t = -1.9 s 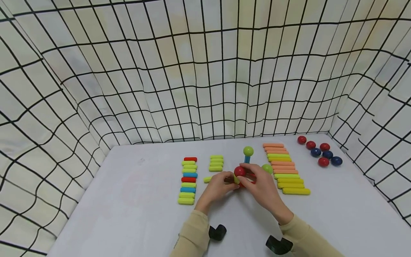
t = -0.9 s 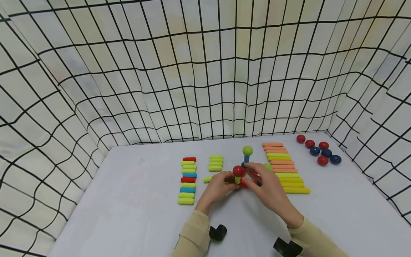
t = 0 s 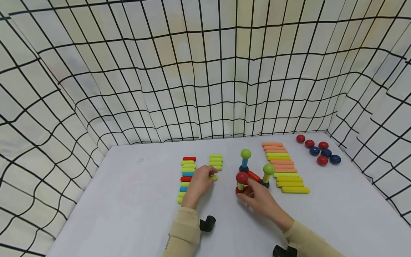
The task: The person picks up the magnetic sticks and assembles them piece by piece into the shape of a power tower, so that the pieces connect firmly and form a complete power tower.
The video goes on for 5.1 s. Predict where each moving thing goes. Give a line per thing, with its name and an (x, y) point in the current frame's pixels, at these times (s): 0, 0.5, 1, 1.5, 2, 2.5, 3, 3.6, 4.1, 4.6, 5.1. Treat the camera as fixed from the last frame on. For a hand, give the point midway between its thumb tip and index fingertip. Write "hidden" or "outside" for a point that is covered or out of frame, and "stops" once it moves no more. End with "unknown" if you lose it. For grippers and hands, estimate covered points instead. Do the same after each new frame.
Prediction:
magnetic stick and ball tower: (252, 176) (251, 179) (251, 179) (250, 179) (250, 179) (240, 176) (239, 177) (238, 179) (239, 180) (239, 180) (242, 176)
red magnetic ball: (242, 178) (244, 183) (244, 183) (242, 182) (241, 181) (228, 158) (228, 158) (230, 159) (230, 158) (230, 159) (255, 160)
short lime stick: (213, 178) (223, 178) (239, 170) (242, 169) (241, 168) (241, 160) (241, 161) (242, 165) (242, 165) (242, 165) (251, 171)
short lime stick: (215, 168) (215, 168) (215, 168) (215, 168) (215, 168) (215, 168) (215, 169) (220, 173) (228, 170) (229, 170) (242, 161)
left hand: (208, 176) (217, 174) (229, 166) (232, 165) (229, 190) (215, 171) (208, 167) (212, 169) (218, 165) (221, 172) (218, 161)
right hand: (230, 190) (239, 194) (257, 186) (253, 183) (254, 183) (242, 193) (245, 180) (244, 185) (244, 185) (244, 185) (241, 194)

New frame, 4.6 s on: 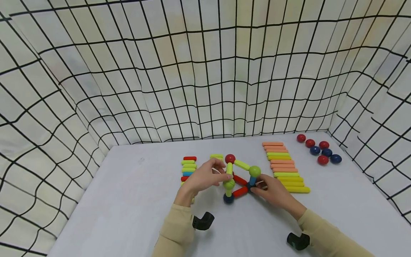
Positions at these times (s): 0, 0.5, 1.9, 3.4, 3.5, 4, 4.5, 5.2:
magnetic stick and ball tower: (239, 180) (242, 175) (242, 175) (237, 173) (236, 173) (237, 164) (239, 168) (239, 169)
red magnetic ball: (230, 158) (255, 160) (257, 165) (248, 154) (245, 154) (231, 146) (229, 151) (228, 151)
short lime stick: (242, 165) (251, 170) (248, 173) (246, 164) (246, 165) (241, 153) stops
short lime stick: (229, 170) (242, 161) (244, 162) (236, 158) (234, 159) (229, 154) (231, 160) (231, 160)
short lime stick: hidden hidden (223, 172) (235, 168) (235, 171) (238, 163) (244, 165) (246, 164)
long yellow stick: (297, 189) (297, 189) (297, 189) (297, 189) (297, 189) (297, 189) (295, 190) (256, 179)
left hand: (221, 172) (218, 161) (218, 169) (224, 161) (223, 164) (224, 163) (229, 172) (231, 172)
right hand: (244, 185) (241, 194) (247, 179) (243, 166) (246, 168) (283, 191) (284, 191) (248, 174)

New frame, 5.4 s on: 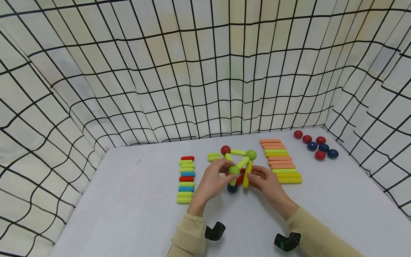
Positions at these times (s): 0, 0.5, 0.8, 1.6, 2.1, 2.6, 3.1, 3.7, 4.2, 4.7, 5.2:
red magnetic ball: (225, 150) (225, 150) (225, 150) (225, 150) (226, 150) (223, 152) (223, 151) (227, 148) (226, 153) (226, 154) (229, 165)
short lime stick: (238, 152) (237, 152) (237, 152) (237, 152) (238, 153) (236, 153) (236, 153) (239, 152) (240, 154) (240, 155) (230, 154)
short lime stick: (229, 158) (228, 158) (229, 158) (228, 160) (229, 161) (228, 162) (228, 161) (227, 158) (232, 164) (232, 164) (241, 160)
short lime stick: (243, 163) (242, 162) (243, 162) (242, 163) (242, 163) (242, 164) (242, 163) (240, 163) (246, 165) (246, 165) (240, 150)
long yellow stick: (247, 175) (243, 172) (243, 172) (242, 173) (242, 173) (241, 172) (242, 170) (241, 171) (246, 175) (246, 175) (238, 155)
left hand: (228, 170) (228, 170) (228, 170) (219, 167) (220, 149) (211, 156) (225, 183) (222, 182) unknown
right hand: (240, 170) (236, 168) (235, 168) (237, 174) (231, 188) (231, 177) (231, 171) (229, 173) (237, 181) (235, 191) (247, 173)

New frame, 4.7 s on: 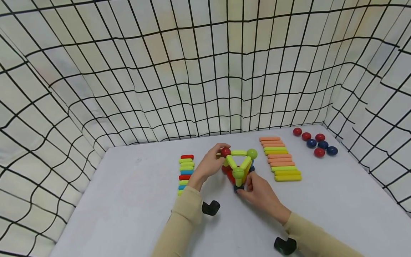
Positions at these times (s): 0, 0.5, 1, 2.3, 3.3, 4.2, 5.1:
magnetic stick and ball tower: (238, 168) (237, 160) (237, 161) (238, 162) (237, 162) (239, 163) (236, 159)
red magnetic ball: (225, 152) (228, 163) (232, 165) (235, 167) (235, 166) (239, 166) (251, 153)
short lime stick: (239, 153) (229, 152) (229, 154) (230, 156) (230, 155) (232, 156) (238, 157)
short lime stick: (231, 162) (240, 158) (242, 158) (244, 159) (243, 158) (246, 157) (240, 148)
short lime stick: (245, 163) (239, 148) (239, 148) (239, 149) (238, 148) (240, 148) (228, 150)
long yellow stick: (245, 173) (237, 153) (237, 155) (237, 155) (237, 153) (239, 154) hidden
long yellow stick: (288, 178) (288, 178) (286, 178) (245, 170) (244, 167) (245, 169) (240, 155)
left hand: (219, 153) (221, 162) (226, 166) (224, 171) (229, 178) (216, 161) (218, 158)
right hand: (235, 189) (247, 171) (275, 179) (238, 167) (237, 165) (239, 176) (245, 170)

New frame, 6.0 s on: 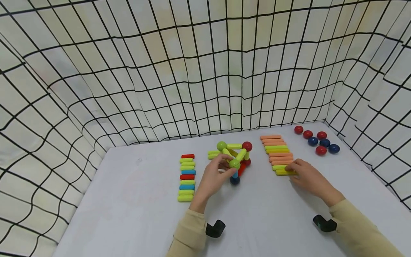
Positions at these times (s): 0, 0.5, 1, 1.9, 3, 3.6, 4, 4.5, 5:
magnetic stick and ball tower: (235, 161) (235, 161) (235, 161) (234, 160) (236, 160) (236, 157) (242, 161) stops
short lime stick: (241, 155) (241, 155) (241, 154) (241, 154) (243, 153) (244, 152) (250, 153) stops
short lime stick: (227, 153) (227, 154) (227, 153) (228, 154) (229, 154) (232, 155) (240, 160) (243, 162) (243, 162)
long yellow stick: hidden hidden hidden hidden hidden (232, 162) (240, 168) stops
long yellow stick: (287, 172) (272, 172) (245, 166) (242, 164) (243, 161) (245, 157) (246, 155) stops
short lime stick: (213, 156) (213, 156) (213, 156) (213, 156) (213, 156) (213, 156) (213, 156) (216, 161) (226, 150)
left hand: (227, 164) (227, 164) (224, 166) (226, 178) (226, 177) (201, 150) (201, 151) (206, 159) (217, 150)
right hand: (279, 175) (261, 170) (237, 160) (235, 159) (236, 163) (234, 173) (245, 175) stops

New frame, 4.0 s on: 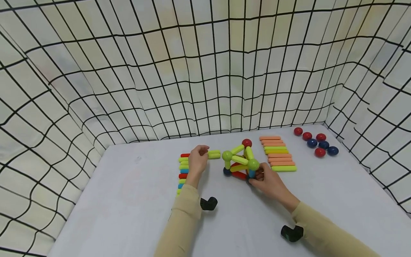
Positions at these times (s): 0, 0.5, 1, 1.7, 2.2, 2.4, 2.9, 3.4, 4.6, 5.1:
magnetic stick and ball tower: (241, 161) (243, 163) (243, 163) (242, 162) (241, 162) (241, 164) (241, 164) (238, 166) (236, 168) (237, 164)
red magnetic ball: (247, 143) (247, 145) (247, 145) (246, 144) (240, 144) (239, 145) (239, 145) (233, 148) (231, 150) (237, 146)
short lime stick: (250, 153) (251, 155) (252, 155) (251, 154) (248, 153) (247, 153) (247, 154) (243, 156) (241, 157) (244, 155)
short lime stick: (238, 150) (239, 152) (239, 152) (238, 151) (236, 152) (235, 153) (235, 154) (231, 158) (229, 159) (232, 155)
long yellow stick: (239, 168) (241, 170) (241, 170) (241, 169) (241, 171) (240, 172) (241, 172) (239, 175) stops
short lime stick: (215, 156) (215, 160) (226, 149) (228, 151) (228, 154) (228, 155) (228, 155) (226, 160) (224, 162) (223, 157)
short lime stick: (184, 167) (184, 167) (184, 167) (184, 167) (184, 167) (184, 167) (191, 168) (217, 141) (232, 141) (239, 137)
left hand: (201, 151) (205, 159) (217, 149) (219, 151) (174, 164) (175, 169) (181, 169) (206, 143) (223, 142) (212, 156)

